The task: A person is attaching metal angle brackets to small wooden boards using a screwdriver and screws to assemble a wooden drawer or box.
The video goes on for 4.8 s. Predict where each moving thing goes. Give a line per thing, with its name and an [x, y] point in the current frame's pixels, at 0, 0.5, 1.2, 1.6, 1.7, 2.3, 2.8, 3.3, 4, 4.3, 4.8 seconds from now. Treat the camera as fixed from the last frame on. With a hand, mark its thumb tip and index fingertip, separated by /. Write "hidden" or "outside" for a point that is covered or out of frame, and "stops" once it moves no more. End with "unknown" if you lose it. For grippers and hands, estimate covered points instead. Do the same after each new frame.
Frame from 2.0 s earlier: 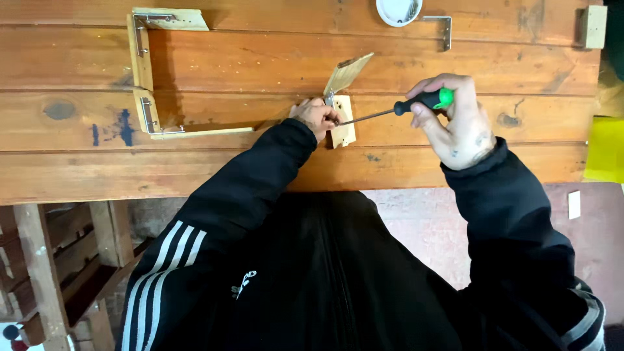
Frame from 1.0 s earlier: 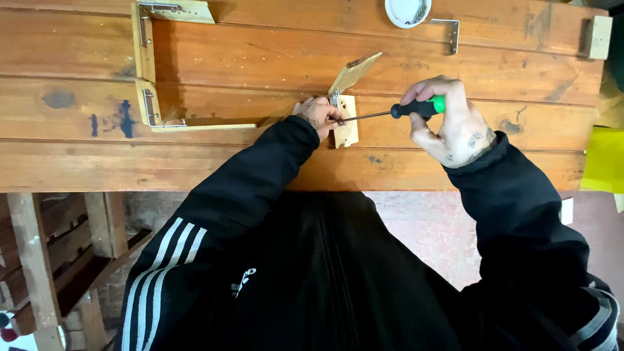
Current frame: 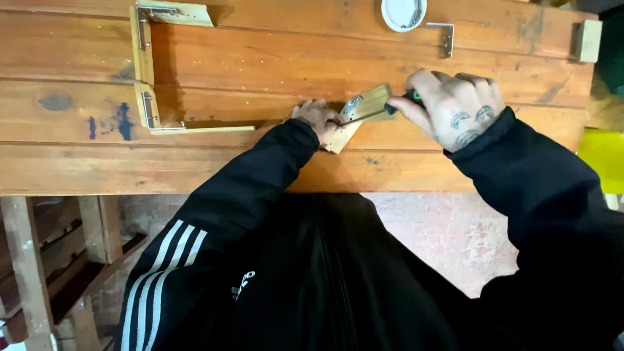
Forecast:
green and black screwdriver: [390, 108] [516, 97] [444, 98] stops
long and short boards joined by a bracket: [355, 113] [357, 105] [353, 103] [344, 102] [342, 111] [339, 69] [304, 28] [297, 30] [289, 25] [287, 24] [283, 21]
left hand: [336, 125]/[341, 125] [333, 123]/[336, 119] [334, 124]/[334, 113] [347, 128]/[341, 113] [352, 130]/[342, 115] [331, 128]/[330, 110] [256, 31]/[260, 13] [237, 19]/[240, 15] [229, 19]/[235, 15] [227, 16]/[229, 13] [229, 16]/[225, 0]
right hand: [397, 97]/[415, 91] [535, 110]/[540, 94] [418, 102]/[419, 89] [356, 107]/[363, 97] [353, 109]/[357, 100] [348, 69]/[352, 58] [314, 26]/[317, 13] [303, 74]/[318, 57] [300, 68]/[308, 51] [297, 67]/[305, 51] [299, 65]/[310, 48]

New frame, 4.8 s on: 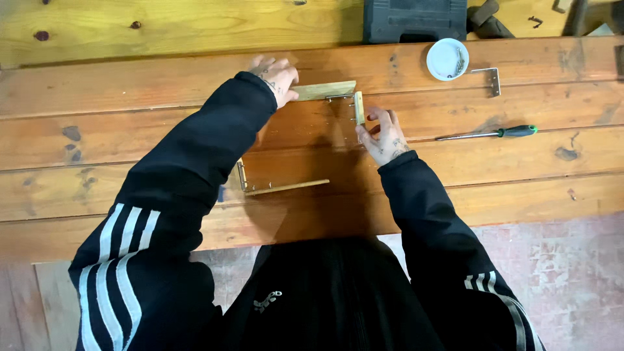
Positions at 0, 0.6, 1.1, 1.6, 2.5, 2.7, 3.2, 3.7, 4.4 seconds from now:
small rectangular drilled wooden board: outside outside outside outside [477, 150] [447, 167] [434, 170] stops
small angle-cut drilled wooden board: hidden hidden hidden hidden [425, 158] [408, 162] [376, 172] [382, 177] [379, 171]
left hand: [299, 97]/[293, 84] [366, 254]/[377, 260] [483, 232]/[493, 219] [503, 217]/[506, 205] [447, 175]/[436, 154] [419, 174]/[412, 159] [382, 177]/[369, 175] [392, 196]/[381, 179] [396, 193]/[395, 186]
right hand: [360, 128]/[368, 112] [489, 193]/[485, 187] [610, 129]/[621, 124] [609, 64]/outside [465, 168]/[480, 161] [451, 170]/[452, 164] [437, 181]/[449, 178] [452, 157]/[455, 157] [444, 68]/[449, 60]

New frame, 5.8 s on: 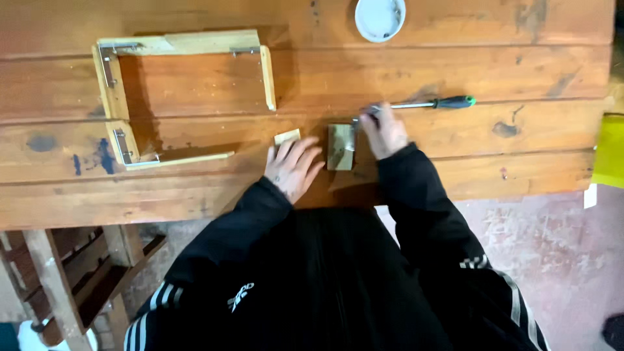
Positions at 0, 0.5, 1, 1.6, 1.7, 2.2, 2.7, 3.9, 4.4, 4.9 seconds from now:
metal angle bracket: [359, 119] [334, 135] [334, 134] [333, 135] [334, 135] [335, 134] [334, 134] [331, 130] stops
left hand: [323, 162]/[320, 151] [336, 163]/[330, 148] [338, 161]/[332, 146] [338, 161]/[334, 145] [339, 161]/[333, 146] [338, 163]/[332, 149] [339, 161]/[334, 145] [334, 162]/[331, 141] stops
right hand: [359, 114]/[369, 107] [333, 126]/[335, 121] [330, 124]/[329, 118] [331, 125]/[329, 118] [330, 126]/[329, 120] [330, 124]/[331, 118] [327, 123]/[329, 118] [337, 149]/[336, 146] [338, 148]/[340, 152] [337, 151]/[342, 151]

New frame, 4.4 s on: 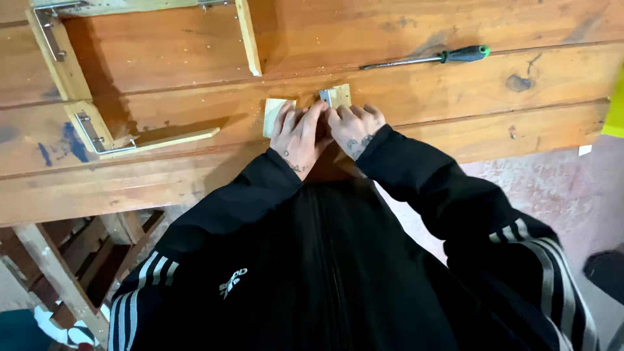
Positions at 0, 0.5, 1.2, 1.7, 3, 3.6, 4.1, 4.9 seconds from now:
green and black screwdriver: [438, 59] [438, 59] [438, 59] [438, 59] [437, 62] [484, 93] [384, 106] [354, 119]
small rectangular drilled wooden board: [339, 98] [339, 98] [339, 98] [339, 98] [339, 98] [342, 123] [337, 124] [332, 126]
left hand: [331, 136]/[323, 101] [332, 133]/[324, 104] [328, 138]/[323, 118] [330, 133]/[324, 120] [319, 126]/[321, 113] [322, 107]/[323, 100] [321, 105]/[321, 100] [324, 102]/[324, 94]
right hand: [334, 116]/[337, 120] [332, 120]/[338, 119] outside [345, 93]/[343, 88] [453, 65]/[466, 36] [535, 88]/[554, 58] [395, 98]/[404, 74] [346, 116]/[363, 89]

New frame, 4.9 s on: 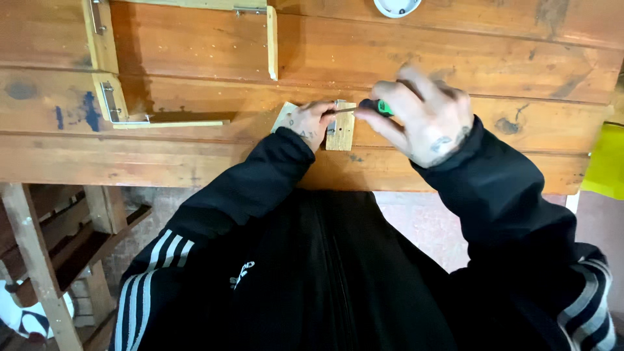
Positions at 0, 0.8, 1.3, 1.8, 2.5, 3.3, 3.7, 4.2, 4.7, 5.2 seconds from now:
green and black screwdriver: [367, 107] [348, 129] [349, 118] [317, 139] [325, 121] [355, 122] [507, 170] [435, 188] [401, 179] [356, 186]
metal angle bracket: [332, 117] [334, 115] [335, 113] [334, 115] [333, 118] [335, 112] [335, 105] stops
left hand: [334, 113]/[335, 106] [335, 115]/[336, 107] [337, 115]/[335, 108] [336, 117]/[335, 109] [335, 115]/[335, 111] [336, 114]/[335, 108] [330, 126]/[333, 113] [345, 133]/[350, 131] [343, 130]/[347, 122] [344, 130]/[345, 121]
right hand: [357, 112]/[376, 90] [349, 107]/[390, 90] [361, 121]/[364, 88] [370, 127]/[346, 118] [365, 108]/[352, 94] [343, 125]/[386, 95] [534, 163]/[555, 154] [452, 160]/[476, 154] [403, 145]/[422, 141] [350, 170]/[348, 153]

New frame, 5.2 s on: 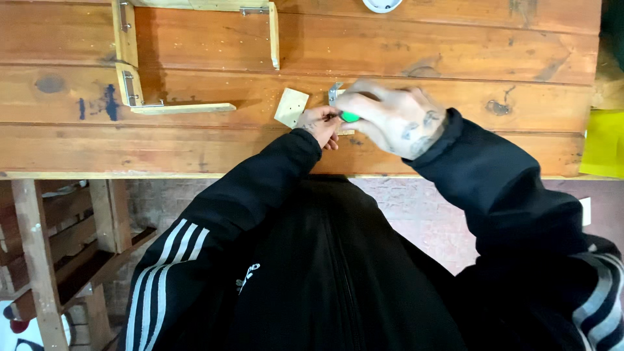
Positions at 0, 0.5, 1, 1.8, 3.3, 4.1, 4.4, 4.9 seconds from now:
green and black screwdriver: [346, 116] [376, 93] [448, 84] [442, 78] stops
small rectangular drilled wooden board: [343, 113] [345, 111] [344, 111] [386, 80] [333, 81] stops
small angle-cut drilled wooden board: [291, 107] [291, 107] [291, 107] [291, 107] [333, 110] stops
metal angle bracket: [333, 95] [335, 93] [331, 87] [371, 123] [340, 97] stops
left hand: [340, 119]/[341, 112] [343, 119]/[345, 117] [351, 127]/[363, 115] [394, 101]/[373, 74] [331, 121]/[327, 115] [332, 119]/[330, 113] [333, 118]/[332, 112] [325, 117]/[337, 110]
right hand: [343, 119]/[340, 101] [374, 89]/[408, 68] [461, 90]/[470, 79] [383, 106]/[391, 93] [336, 83]/[336, 79] [338, 83]/[337, 76] [339, 83]/[338, 78] [360, 73]/[360, 62]

